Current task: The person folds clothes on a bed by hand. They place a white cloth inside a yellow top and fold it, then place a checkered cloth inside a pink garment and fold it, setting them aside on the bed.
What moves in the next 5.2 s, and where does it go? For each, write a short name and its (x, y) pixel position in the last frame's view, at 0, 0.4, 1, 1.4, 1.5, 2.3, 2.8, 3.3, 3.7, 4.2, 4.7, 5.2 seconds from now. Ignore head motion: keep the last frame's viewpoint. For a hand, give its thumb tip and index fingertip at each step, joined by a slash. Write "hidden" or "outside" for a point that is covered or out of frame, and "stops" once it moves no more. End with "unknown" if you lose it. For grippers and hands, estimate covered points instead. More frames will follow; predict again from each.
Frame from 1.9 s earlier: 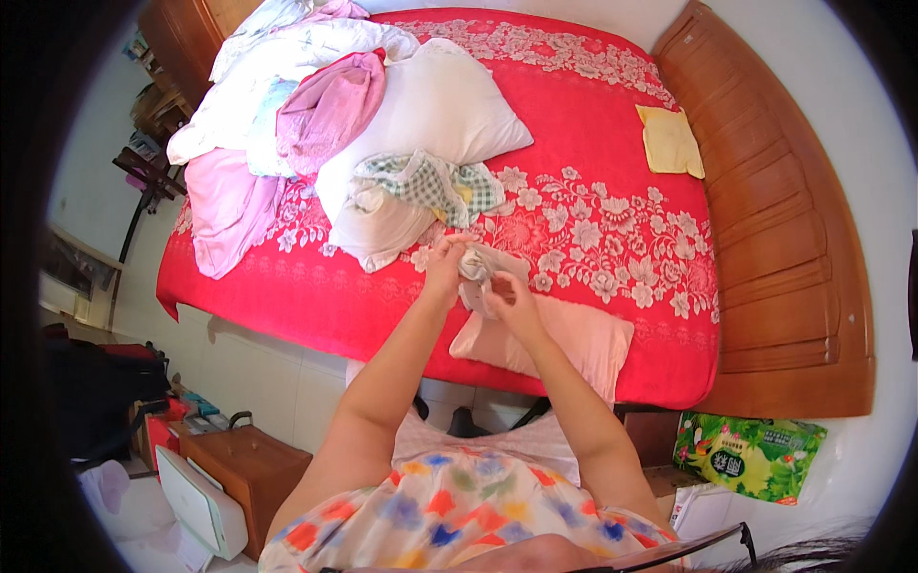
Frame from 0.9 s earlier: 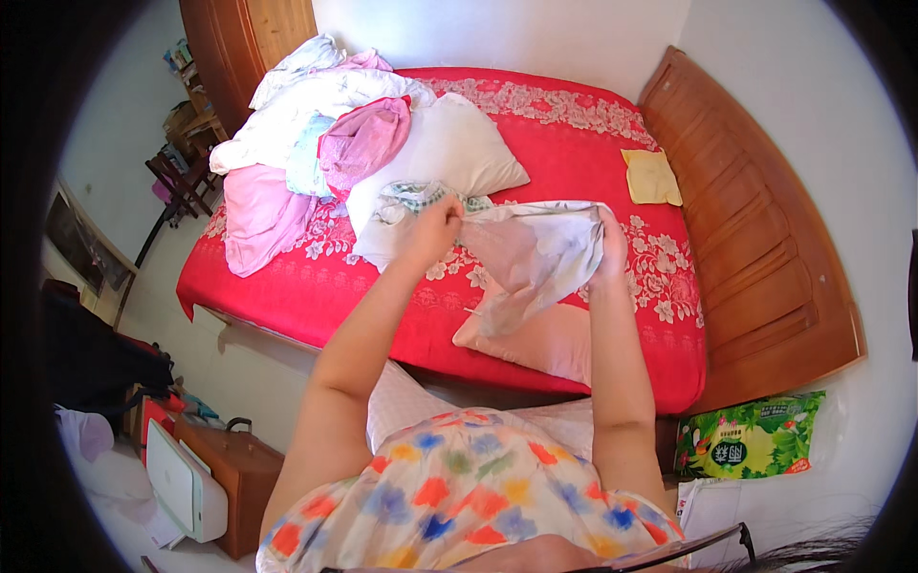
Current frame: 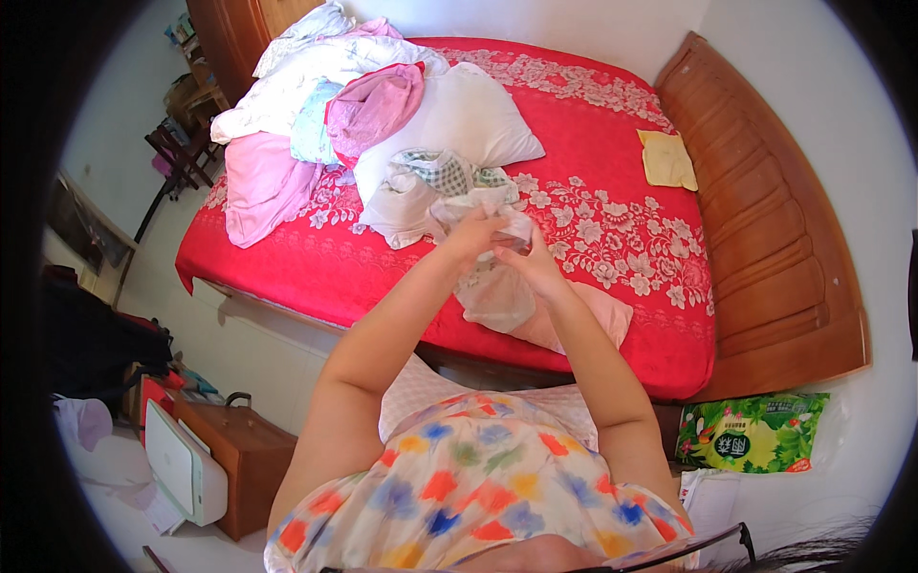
pale floral pillowcase: (493, 275) (526, 252) (528, 251) (516, 269) (519, 270) (523, 295) (529, 273) (512, 217) (469, 195) (468, 248) stops
small peach pillow: (562, 318) (562, 318) (562, 318) (562, 318) (562, 318) (562, 318) (562, 318) (562, 318) (562, 318) (543, 306) (552, 306) (572, 296)
left hand: (507, 216)/(509, 211) (511, 264)/(511, 227) (487, 255)/(481, 247) (531, 316)/(539, 300) (535, 324)/(542, 309) (542, 272)/(544, 268) (472, 258)/(472, 250) (444, 191)/(451, 182) (404, 229)/(413, 214) (454, 304)/(458, 284) (450, 313)/(460, 296) (447, 307)/(454, 295)
right hand: (507, 239)/(511, 224) (559, 215)/(547, 207) (584, 206)/(578, 200) (542, 284)/(544, 270) (548, 293)/(554, 271) (552, 289)/(556, 269) (577, 269)/(578, 262) (562, 200)/(560, 202) (528, 191)/(527, 182) (542, 317)/(545, 284) (540, 328)/(549, 294) (597, 319)/(601, 300)

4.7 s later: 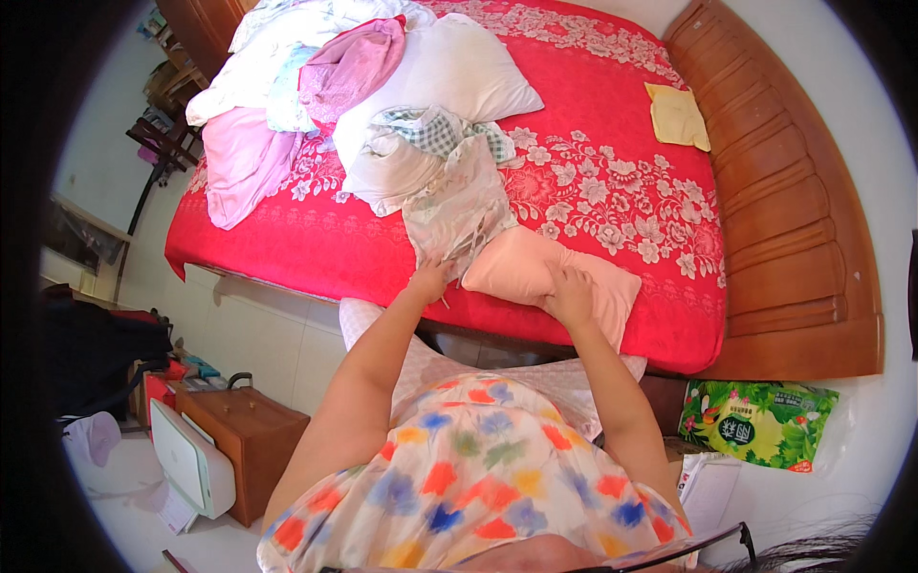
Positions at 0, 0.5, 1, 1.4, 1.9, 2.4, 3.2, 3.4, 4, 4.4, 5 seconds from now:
pale floral pillowcase: (460, 211) (461, 213) (458, 208) (456, 214) (463, 214) (461, 209) (471, 213) (472, 220) (474, 229) (475, 225) (466, 226)
small peach pillow: (551, 281) (572, 275) (537, 281) (533, 280) (548, 266) (561, 285) (570, 291) (566, 295) (572, 294) (567, 284) (555, 285)
left hand: (443, 282)/(453, 263) (440, 276)/(446, 263) (461, 286)/(464, 281) (458, 286)/(466, 280) (473, 271)/(468, 264) (459, 246)/(455, 244) (491, 253)/(490, 250) (484, 266)/(480, 264) (502, 289)/(497, 283) (487, 291)/(482, 282) (502, 289)/(501, 280)
right hand: (539, 299)/(548, 262) (601, 293)/(606, 273) (536, 302)/(542, 273) (486, 303)/(481, 269) (535, 274)/(536, 255) (533, 302)/(536, 285) (514, 271)/(517, 256) (500, 282)/(500, 263) (528, 306)/(517, 287) (541, 285)/(535, 272) (511, 280)/(508, 267)

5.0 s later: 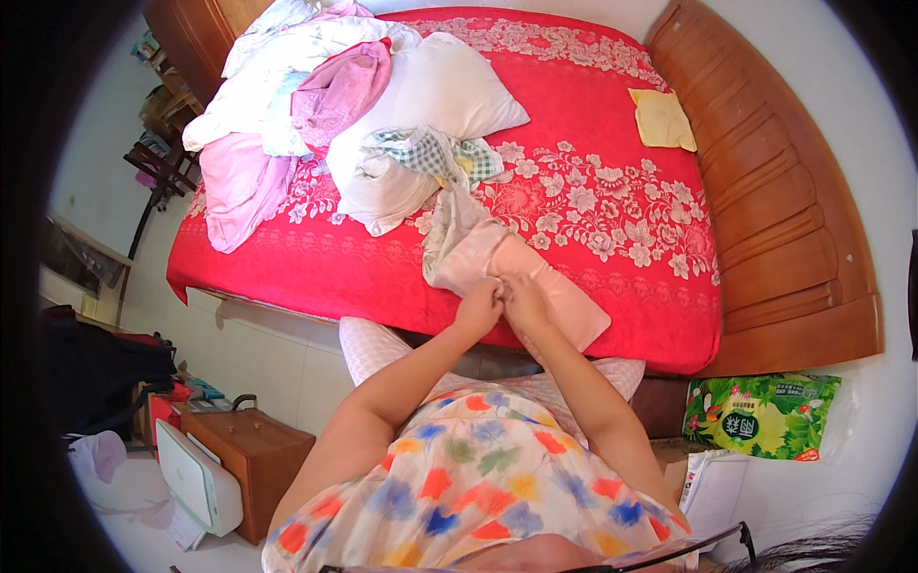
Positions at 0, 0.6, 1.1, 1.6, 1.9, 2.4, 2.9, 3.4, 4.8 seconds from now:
pale floral pillowcase: (460, 241) (462, 233) (466, 231) (466, 236) (473, 256) (481, 230) (487, 233) stops
small peach pillow: (546, 292) (529, 308) (516, 323) (518, 327) (522, 333) (518, 303) (526, 296) (521, 288) (528, 298)
left hand: (498, 301)/(497, 292) (482, 292)/(479, 273) (484, 271)/(479, 258) (514, 267)/(513, 263) (518, 300)/(517, 294) (488, 290)/(492, 276) (499, 324)/(510, 295) (472, 299)/(465, 281) (493, 282)/(487, 272)
right hand: (507, 291)/(503, 279) (536, 276)/(554, 260) (515, 313)/(532, 289) (513, 315)/(526, 292) (520, 310)/(532, 296) (533, 256)/(538, 253) (532, 314)/(552, 286) (513, 313)/(519, 286) (520, 304)/(520, 290)

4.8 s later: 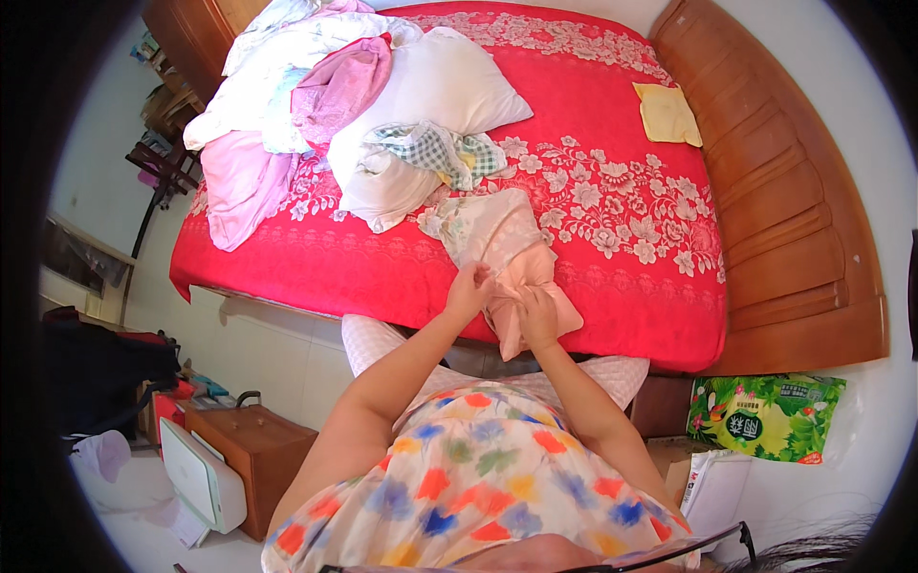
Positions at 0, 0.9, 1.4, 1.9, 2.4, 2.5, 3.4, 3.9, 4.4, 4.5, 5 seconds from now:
pale floral pillowcase: (488, 229) (487, 235) (486, 234) (459, 222) (465, 231) (463, 237) (489, 242) (493, 256) (485, 254) (493, 256) (508, 216)
small peach pillow: (528, 294) (525, 308) (514, 304) (472, 307) (490, 316) (491, 321) (513, 329) (520, 341) (510, 345) (514, 345) (513, 287)
left hand: (492, 279)/(486, 268) (501, 290)/(496, 290) (485, 287)/(481, 287) (477, 251)/(476, 239) (504, 278)/(499, 273) (508, 283)/(503, 278) (501, 317)/(501, 310) (502, 333)/(502, 330) (477, 290)/(475, 283) (487, 287)/(489, 281) (490, 246)/(486, 235)
right hand: (520, 300)/(519, 287) (569, 289)/(571, 294) (533, 308)/(529, 293) (482, 320)/(473, 296) (509, 304)/(535, 280) (511, 301)/(536, 274) (540, 295)/(533, 284) (558, 320)/(555, 319) (527, 295)/(541, 274) (529, 293)/(537, 275) (546, 259)/(556, 242)

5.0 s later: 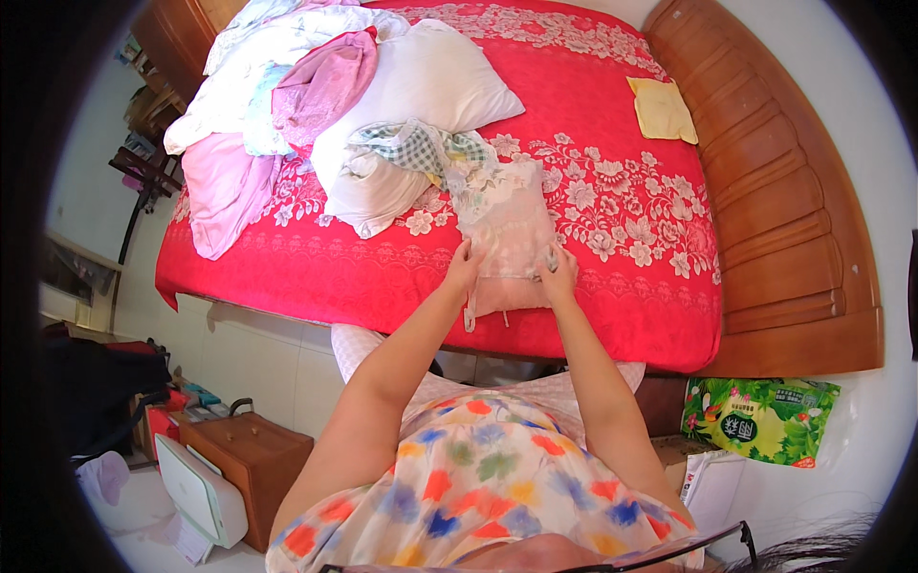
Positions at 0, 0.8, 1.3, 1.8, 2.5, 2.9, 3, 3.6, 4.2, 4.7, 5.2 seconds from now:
small peach pillow: (509, 292) (520, 274) (526, 255) (507, 246) (510, 249) (505, 255) (503, 255) (532, 270) (500, 287) (500, 287) (527, 278)
left hand: (486, 251)/(482, 239) (504, 285)/(505, 256) (508, 254)/(508, 243) (490, 233)/(488, 225) (497, 245)/(494, 234) (492, 245)/(491, 236) (491, 245)/(489, 237) (521, 281)/(529, 268) (470, 285)/(458, 273) (484, 270)/(485, 271) (504, 282)/(502, 281)
right hand: (543, 264)/(553, 246) (537, 267)/(545, 265) (546, 265)/(548, 258) (575, 247)/(579, 238) (509, 283)/(506, 277) (528, 289)/(533, 289) (523, 298)/(526, 295) (527, 300)/(526, 296) (535, 287)/(532, 276) (538, 305)/(541, 300) (518, 299)/(517, 294)

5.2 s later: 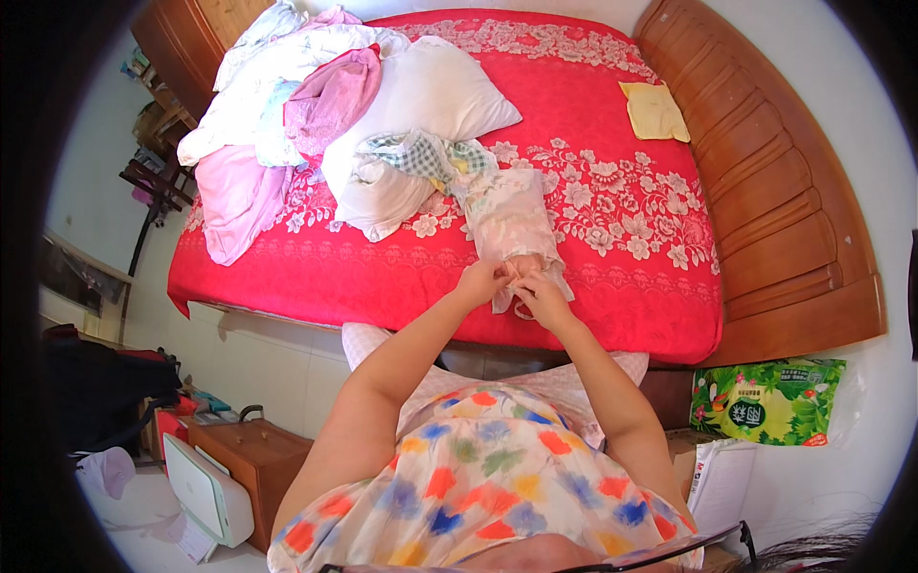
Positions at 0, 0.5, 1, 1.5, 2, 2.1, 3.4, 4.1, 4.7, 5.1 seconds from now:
pale floral pillowcase: (512, 226) (508, 227) (498, 241) stops
small peach pillow: (524, 268) hidden hidden hidden (520, 289) (520, 289) hidden hidden hidden hidden
left hand: (504, 278)/(502, 278) (483, 275)/(485, 276) (470, 292)/(472, 289) (472, 300)/(481, 297) (483, 295)/(492, 290) (501, 290)/(507, 279) (537, 283)/(539, 281) (529, 276)/(528, 281) (531, 288)/(521, 287) (506, 267)/(501, 265)
right hand: (518, 291)/(516, 288) (504, 292)/(500, 271) (526, 307)/(523, 296) (520, 290)/(526, 286) (546, 273)/(546, 285) (551, 274)/(549, 288) (547, 291)/(543, 304) (526, 291)/(537, 288) (532, 296)/(527, 297) (544, 298)/(543, 302)

